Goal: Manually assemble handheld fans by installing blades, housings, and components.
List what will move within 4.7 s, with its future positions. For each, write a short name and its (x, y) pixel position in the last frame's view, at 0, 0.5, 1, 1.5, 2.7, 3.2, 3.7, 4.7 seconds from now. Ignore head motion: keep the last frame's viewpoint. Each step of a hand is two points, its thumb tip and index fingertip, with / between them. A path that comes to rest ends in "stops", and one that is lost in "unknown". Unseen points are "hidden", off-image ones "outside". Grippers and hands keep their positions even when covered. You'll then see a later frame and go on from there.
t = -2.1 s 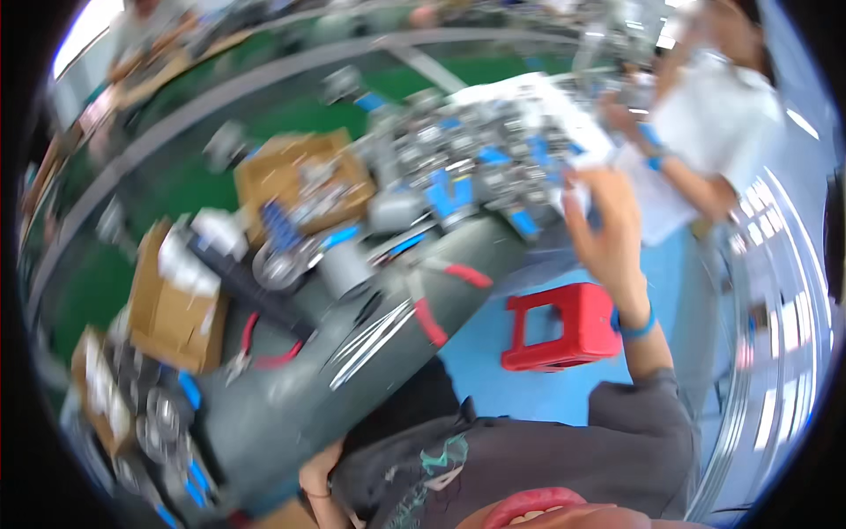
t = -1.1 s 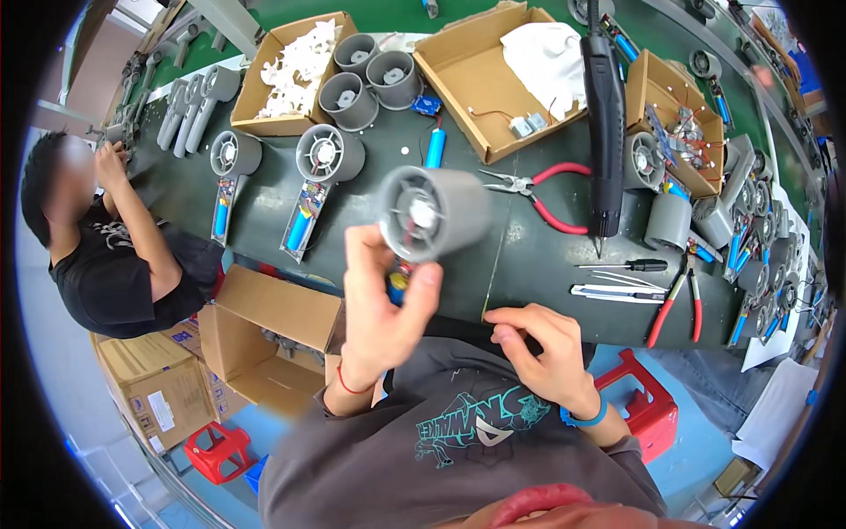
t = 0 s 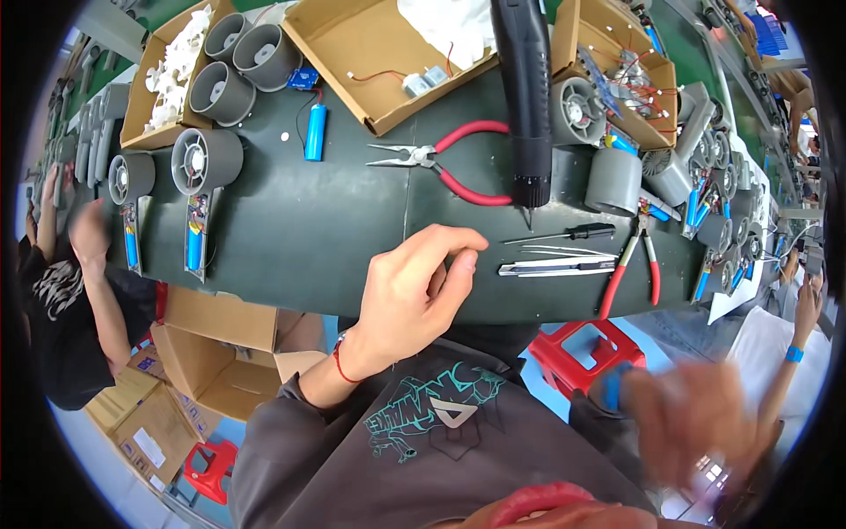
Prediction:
gray handheld fan with exposed blue battery: (734, 476) (778, 412) hidden (716, 508) (771, 334) (762, 195) hidden hidden
gray handheld fan with exposed blue battery: (202, 188) (202, 188) (202, 188) (202, 188) (202, 188) (202, 188) (202, 188) (536, 206)
left hand: (463, 255)/(473, 246) (494, 401)/(518, 391) (405, 288)/(407, 269) (409, 285)/(411, 266) (548, 305)/(563, 304) (561, 314)/(569, 307) (581, 327)/(588, 321) (526, 295)/(500, 232)
right hand: (677, 521)/(717, 503) (677, 524)/(721, 504) (754, 468)/(754, 420) (692, 505)/(716, 488) (763, 347)/(757, 308) (758, 187)/(752, 199) (789, 213)/(773, 193) (570, 226)/(486, 186)

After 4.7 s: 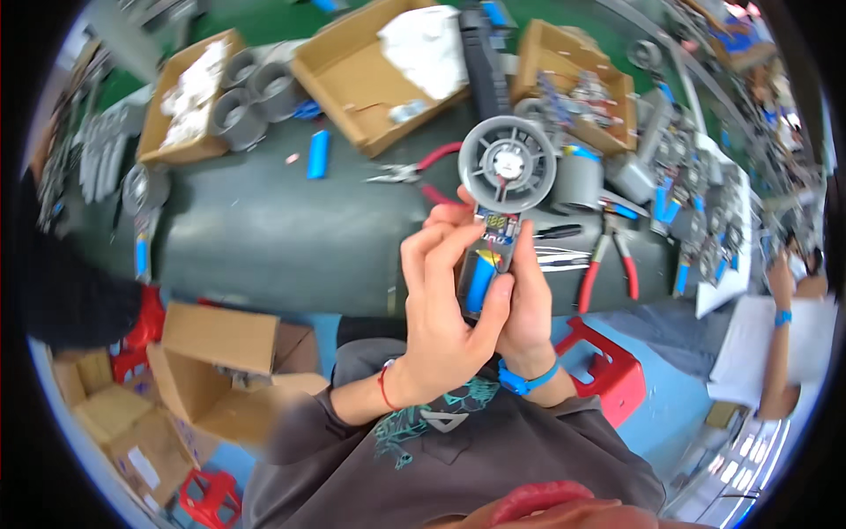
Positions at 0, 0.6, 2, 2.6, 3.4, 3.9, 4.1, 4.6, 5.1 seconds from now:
gray handheld fan with exposed blue battery: (500, 205) (764, 261) (786, 334) (788, 317) (742, 193) hidden hidden hidden hidden
gray handheld fan with exposed blue battery: hidden hidden hidden hidden (699, 170) (699, 170) (704, 168) (778, 222) (729, 289)
left hand: (501, 282)/(472, 227) (526, 295)/(537, 290) (534, 312)/(551, 307) (535, 312)/(550, 306) (530, 312)/(538, 302) (543, 317)/(552, 304) (532, 317)/(541, 305) (538, 324)/(551, 318) (586, 337)/(596, 330)
right hand: (531, 219)/(459, 194) (759, 263)/(749, 232) (702, 461)/(736, 436) (717, 422)/(746, 372) (731, 188)/(730, 203) (718, 180)/(712, 159) (715, 180)/(707, 162) (782, 226)/(771, 215) (742, 304)/(726, 249)

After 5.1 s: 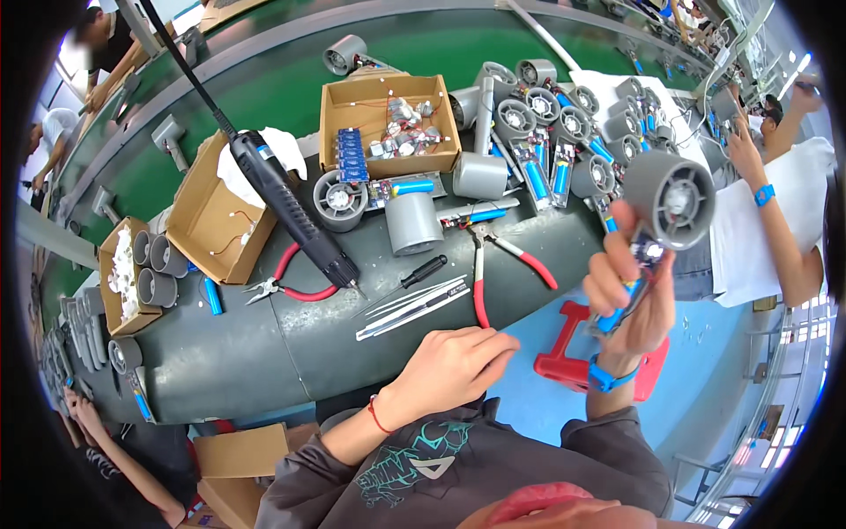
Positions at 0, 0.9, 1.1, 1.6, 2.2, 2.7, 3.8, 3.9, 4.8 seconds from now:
gray handheld fan with exposed blue battery: (654, 231) (785, 278) (797, 312) (797, 312) (722, 480) (741, 198) (714, 196) (691, 391) (519, 270)
left hand: (505, 357)/(512, 347) (509, 333)/(510, 319) (510, 334)/(510, 320) (509, 326)/(508, 314) (501, 325)/(503, 314) (518, 332)/(521, 320) (484, 342)/(487, 334) (458, 330)/(460, 322) (147, 377)/(145, 381)
right hand: (673, 245)/(617, 195) (673, 528)/outside unknown

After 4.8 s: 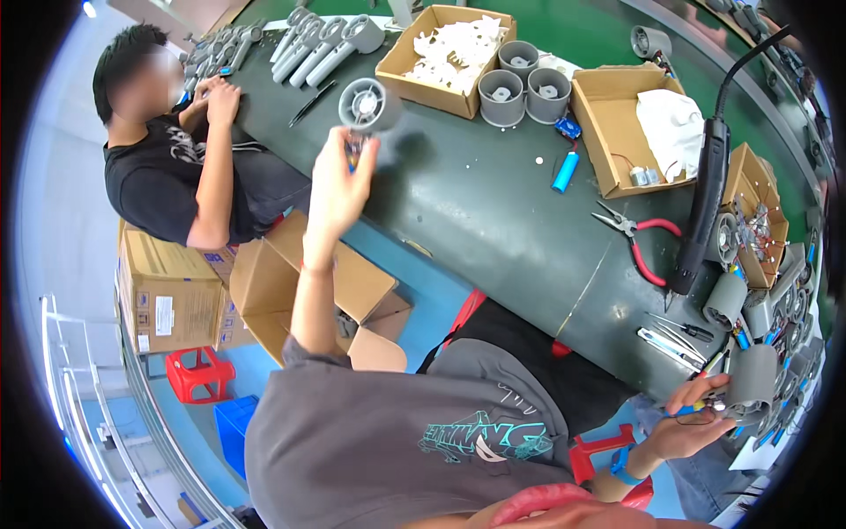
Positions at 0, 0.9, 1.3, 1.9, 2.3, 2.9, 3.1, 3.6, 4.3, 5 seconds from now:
gray handheld fan with exposed blue battery: (734, 393) (709, 362) (712, 359) (705, 354) (700, 479) hidden (736, 445) (698, 426) (731, 381) (737, 380)
gray handheld fan with exposed blue battery: (362, 126) (696, 400) (699, 355) (716, 306) (563, 507) (683, 317) (686, 345) hidden hidden hidden
left hand: (373, 142)/(360, 142) (427, 435)/(521, 316) (439, 289)/(514, 285) (498, 355)/(539, 420) (343, 487)/outside (616, 294)/(633, 329) (648, 318)/(650, 348) unknown
right hand: (736, 418)/(723, 368) (719, 379)/(691, 349) (715, 384)/(686, 352) (711, 371)/(680, 343) (688, 467)/(676, 432) unknown

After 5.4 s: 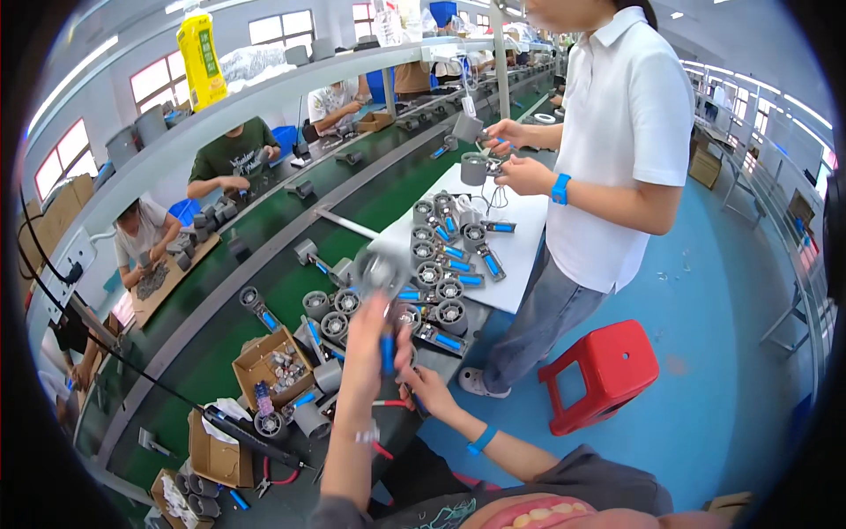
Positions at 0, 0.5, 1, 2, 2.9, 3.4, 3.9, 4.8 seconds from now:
gray handheld fan with exposed blue battery: (410, 381) (421, 363) outside (416, 287) (511, 224) (495, 232) (499, 229) (503, 230)
gray handheld fan with exposed blue battery: (383, 294) outside outside outside outside outside outside (280, 508)
left hand: (374, 298)/(403, 318) outside outside outside (331, 506)/(325, 502) (331, 505)/(326, 501) (296, 516)/(275, 518) (296, 518)/(277, 502)
right hand: (404, 368)/(400, 383) (422, 358)/(411, 371) (527, 518)/(479, 500) (435, 288)/(417, 303) (504, 238)/(518, 238) (488, 251)/(499, 244) (488, 252)/(499, 236) (505, 245)/(517, 236)

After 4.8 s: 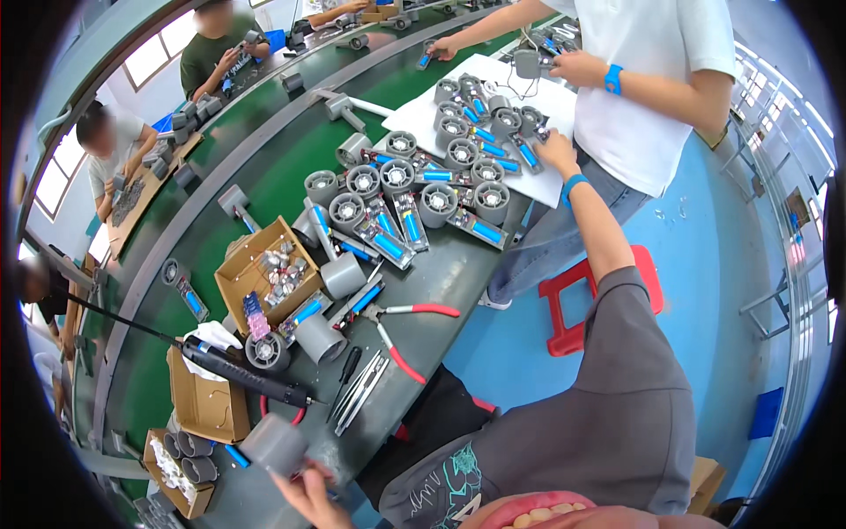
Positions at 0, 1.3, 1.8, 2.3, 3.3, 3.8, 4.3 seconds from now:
gray handheld fan with exposed blue battery: (537, 126) outside outside (636, 175) (548, 333) (549, 337) hidden
gray handheld fan with exposed blue battery: (287, 459) (600, 319) (589, 299) hidden outside (510, 353) (451, 423)
left hand: (308, 470)/(282, 450) (615, 342)/(595, 288) (604, 321)/(581, 276) unknown

